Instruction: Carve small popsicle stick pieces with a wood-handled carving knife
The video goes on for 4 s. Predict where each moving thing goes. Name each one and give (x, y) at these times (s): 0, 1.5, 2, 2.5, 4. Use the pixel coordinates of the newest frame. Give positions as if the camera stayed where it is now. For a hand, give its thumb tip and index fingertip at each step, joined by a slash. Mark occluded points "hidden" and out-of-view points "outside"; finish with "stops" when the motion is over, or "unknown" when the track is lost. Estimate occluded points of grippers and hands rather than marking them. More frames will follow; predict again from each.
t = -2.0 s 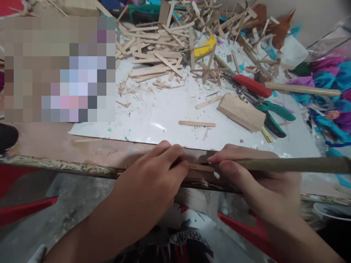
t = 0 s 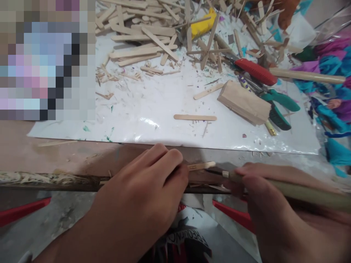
wood-handled carving knife: (282, 188) (256, 195) (258, 202) (269, 209) (256, 225)
right hand: (230, 176)/(235, 172) (219, 180)/(208, 177) (207, 199)/(203, 182) (215, 177)/(206, 176) (203, 183)/(194, 187)

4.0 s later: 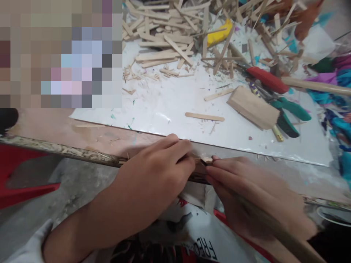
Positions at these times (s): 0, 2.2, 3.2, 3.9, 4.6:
wood-handled carving knife: (255, 213) (255, 200) (249, 204) (246, 201) (247, 201)
left hand: (176, 158)/(188, 176) (175, 159)/(189, 168) (180, 161)/(188, 172) (178, 160)/(191, 169) (174, 160)/(189, 171)
right hand: (208, 176)/(200, 177) (222, 181)/(227, 185) (200, 194)/(214, 188) (221, 187)/(213, 172) (220, 178)/(211, 174)

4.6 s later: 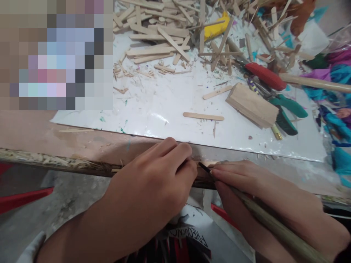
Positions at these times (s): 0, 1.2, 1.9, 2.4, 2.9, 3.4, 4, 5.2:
wood-handled carving knife: (252, 207) (236, 218) (265, 215) (256, 213) (237, 233) (233, 226) (253, 217) (231, 224)
left hand: (172, 164)/(188, 175) (166, 169)/(185, 181) (184, 164)/(185, 180) (180, 164)/(187, 177) (183, 165)/(188, 177) (172, 164)/(187, 178) (173, 164)/(186, 179) (177, 164)/(192, 172)
right hand: (221, 182)/(213, 179) (208, 182)/(204, 188) (246, 200)/(232, 194) (233, 200)/(219, 188) (220, 186)/(208, 191) (215, 191)/(207, 185) (224, 190)/(213, 185) (214, 194)/(206, 180)

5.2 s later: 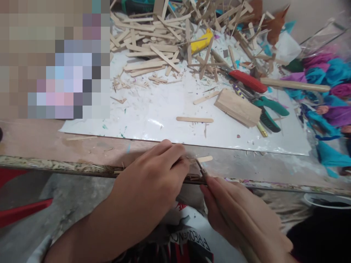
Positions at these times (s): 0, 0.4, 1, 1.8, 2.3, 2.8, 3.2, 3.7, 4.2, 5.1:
wood-handled carving knife: (224, 214) (243, 201) (276, 180) (234, 148) (238, 148) (229, 160) (228, 160) (225, 164) (225, 163) (227, 161)
wooden popsicle stick: (196, 161) (195, 162) (195, 152) (196, 137) (207, 123) (197, 121) (201, 126) (198, 127) (200, 125) (198, 123)
left hand: (173, 163)/(187, 170) (168, 162)/(183, 172) (178, 149)/(191, 154) (216, 154)/(183, 151) (238, 137)/(195, 135) (204, 139)/(193, 130) (203, 145)/(193, 135) (197, 153)/(190, 137) (204, 147)/(195, 134) (203, 144)/(192, 135)

